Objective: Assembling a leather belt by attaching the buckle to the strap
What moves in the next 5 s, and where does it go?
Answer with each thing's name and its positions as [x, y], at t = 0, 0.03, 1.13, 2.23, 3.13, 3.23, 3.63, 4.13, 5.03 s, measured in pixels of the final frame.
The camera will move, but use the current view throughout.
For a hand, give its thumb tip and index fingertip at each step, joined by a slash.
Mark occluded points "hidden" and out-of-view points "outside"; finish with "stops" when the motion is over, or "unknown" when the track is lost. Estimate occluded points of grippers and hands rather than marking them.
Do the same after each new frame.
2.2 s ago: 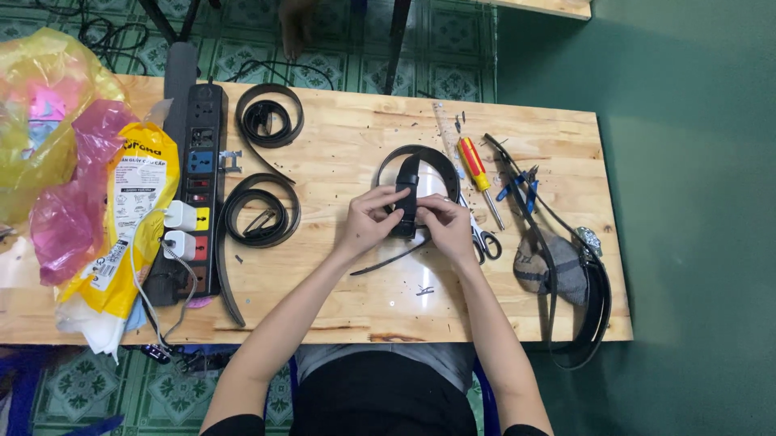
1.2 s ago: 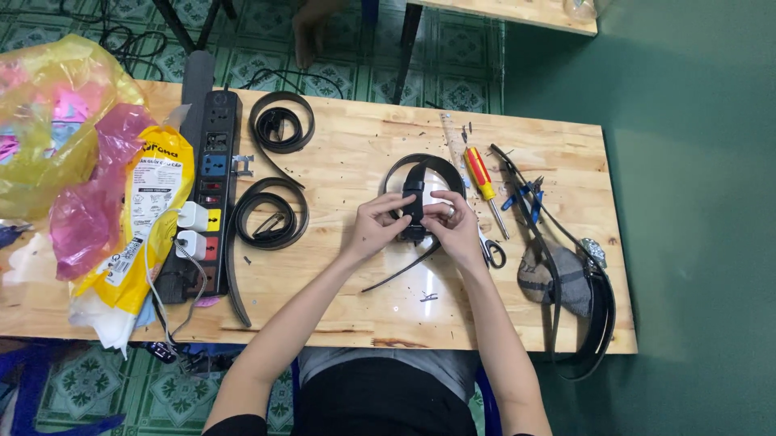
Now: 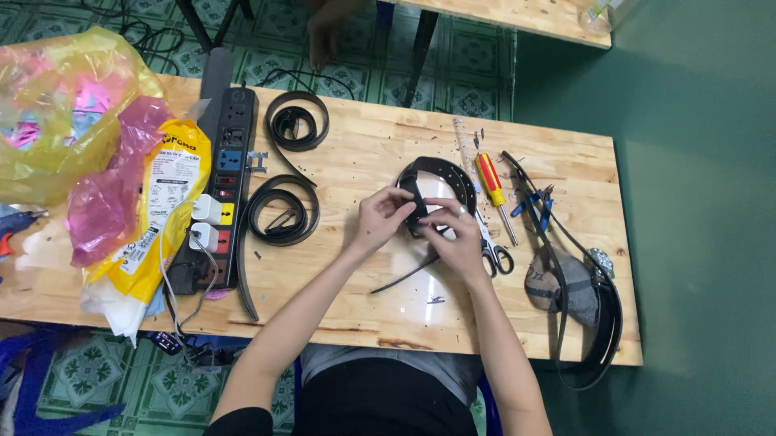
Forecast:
left hand: [417, 204]/[413, 194] [419, 205]/[415, 193] [417, 212]/[420, 189] [421, 216]/[418, 193] [412, 206]/[410, 190] [414, 207]/[411, 189] [415, 207]/[412, 189] [413, 209]/[413, 190] [419, 219]/[424, 205]
right hand: [419, 228]/[419, 219] [420, 226]/[422, 218] [423, 217]/[425, 207] [427, 215]/[426, 206] [502, 212]/[502, 210] [499, 224]/[496, 217] [491, 229]/[487, 221] [488, 224]/[488, 222] [426, 217]/[424, 215]

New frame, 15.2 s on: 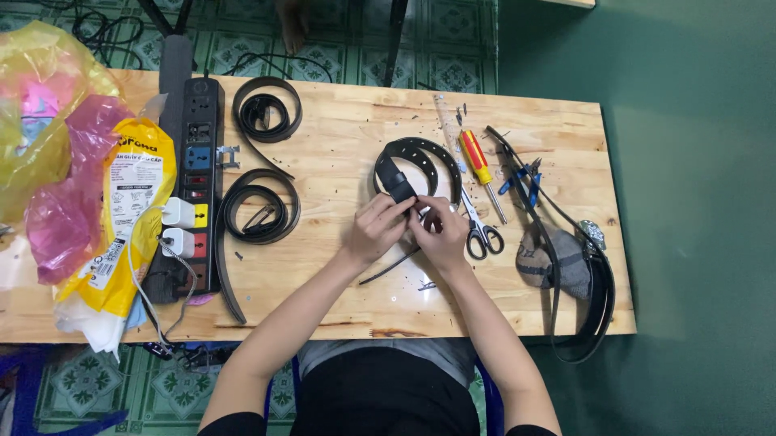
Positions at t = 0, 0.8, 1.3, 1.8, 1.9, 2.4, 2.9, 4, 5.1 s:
right hand: [417, 208]/[419, 197] [416, 211]/[417, 200] [420, 212]/[418, 200] [417, 209]/[433, 190] [418, 210]/[436, 190] [418, 209]/[417, 197] [419, 213]/[412, 209] [417, 210]/[433, 188] [418, 210]/[434, 192]

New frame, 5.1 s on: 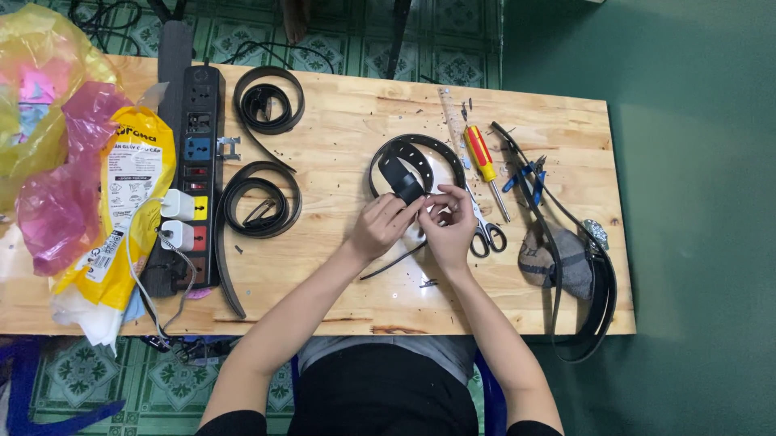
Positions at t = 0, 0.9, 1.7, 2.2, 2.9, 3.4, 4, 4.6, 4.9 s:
right hand: [422, 206]/[439, 188] [420, 205]/[423, 194] [421, 204]/[437, 189] [422, 206]/[440, 189] [424, 204]/[423, 207] stops

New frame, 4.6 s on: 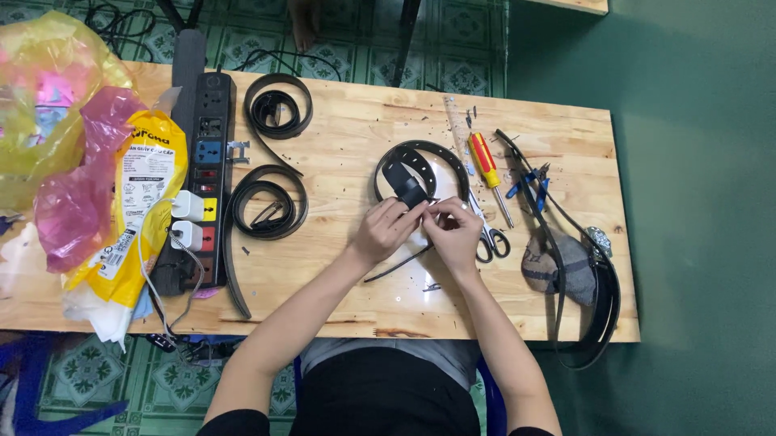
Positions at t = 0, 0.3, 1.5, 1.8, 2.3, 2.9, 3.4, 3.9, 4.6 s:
right hand: [424, 211]/[424, 211] [427, 210]/[424, 212] [431, 211]/[429, 220] [425, 210]/[425, 216] [424, 213]/[425, 214] [424, 212]/[427, 214] [429, 211]/[428, 217] [429, 208]/[429, 218] [441, 206]/[437, 215]

